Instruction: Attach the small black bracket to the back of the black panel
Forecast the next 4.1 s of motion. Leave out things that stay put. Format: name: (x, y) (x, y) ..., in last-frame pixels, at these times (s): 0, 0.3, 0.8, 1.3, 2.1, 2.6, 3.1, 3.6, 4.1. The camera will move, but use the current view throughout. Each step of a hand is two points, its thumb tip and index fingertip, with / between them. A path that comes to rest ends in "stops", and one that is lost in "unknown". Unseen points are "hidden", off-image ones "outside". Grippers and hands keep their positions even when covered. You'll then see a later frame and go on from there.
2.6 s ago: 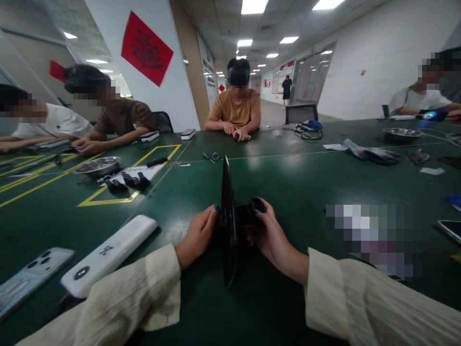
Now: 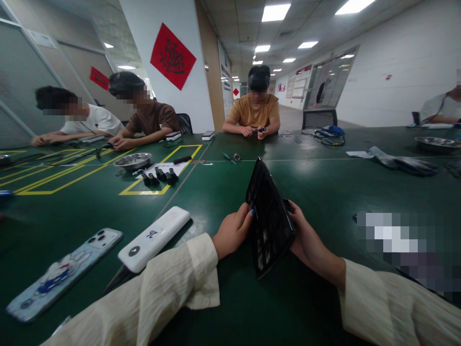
black panel: (270, 217) (270, 217) (262, 218) stops

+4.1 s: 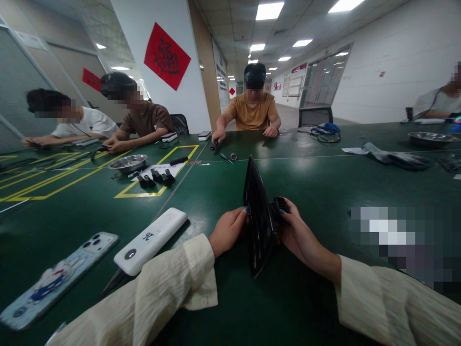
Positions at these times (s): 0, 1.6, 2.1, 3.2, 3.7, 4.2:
black panel: (259, 216) (250, 213) (253, 215) (255, 217) (241, 219) (249, 219)
small black bracket: (277, 210) (270, 211) (272, 211) (278, 208) (274, 205) (274, 196)
right hand: (279, 211)/(279, 199) (280, 209)/(280, 199) (280, 208)/(280, 199) (269, 218)/(279, 195) (263, 212)/(277, 187) (265, 208)/(272, 179)

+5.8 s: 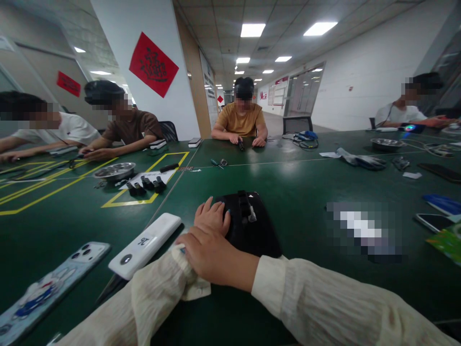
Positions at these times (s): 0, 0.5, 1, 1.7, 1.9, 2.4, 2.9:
black panel: (252, 225) (252, 225) (252, 225) (252, 225) (252, 225) (252, 225) (241, 227)
left hand: (227, 212)/(226, 205) (228, 213)/(226, 205) (228, 213)/(227, 205) (229, 214)/(227, 206) (229, 214)/(226, 206) (228, 212)/(226, 207) (199, 194)/(208, 197)
right hand: (184, 251)/(178, 242) (183, 255)/(174, 240) (182, 254)/(171, 238) (184, 251)/(166, 232) (183, 250)/(175, 232) (182, 277)/(176, 252) (201, 278)/(203, 238)

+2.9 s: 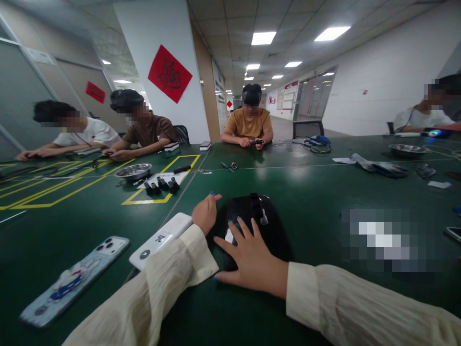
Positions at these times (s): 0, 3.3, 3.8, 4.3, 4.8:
black panel: (256, 229) (349, 189) stops
small black bracket: (259, 208) hidden hidden (346, 161) (247, 224)
left hand: (213, 195)/(220, 198) (221, 202)/(226, 212) (223, 204)/(227, 214) stops

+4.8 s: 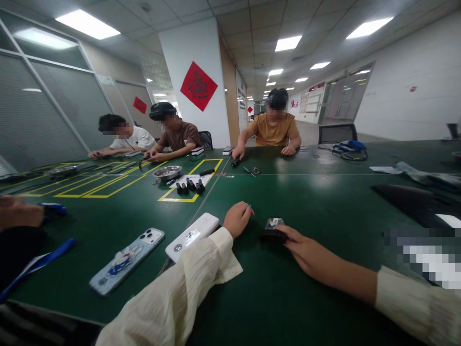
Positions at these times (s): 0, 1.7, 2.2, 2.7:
black panel: (419, 205) hidden hidden (360, 191)
small black bracket: (273, 229) hidden (237, 213) (237, 213)
left hand: (250, 208)/(252, 217) (255, 229)/(263, 223) (262, 229)/(255, 234) (263, 229)/(260, 232)

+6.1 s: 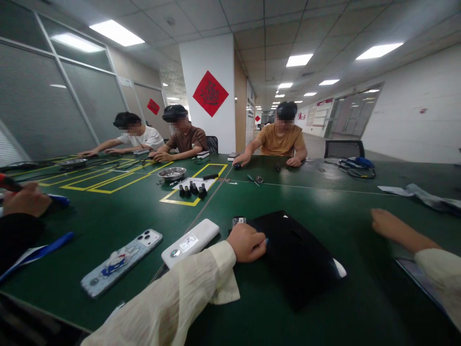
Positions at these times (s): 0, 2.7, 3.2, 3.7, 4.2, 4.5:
black panel: (294, 254) (294, 254) (294, 254) (294, 254) (298, 243) (301, 244)
small black bracket: (238, 223) hidden hidden (248, 223) (248, 213) (267, 224)
left hand: (265, 242)/(256, 247) (249, 216)/(248, 212) (249, 216)/(249, 213) (252, 227)/(248, 204) (252, 213)/(236, 189) (267, 224)/(252, 204)

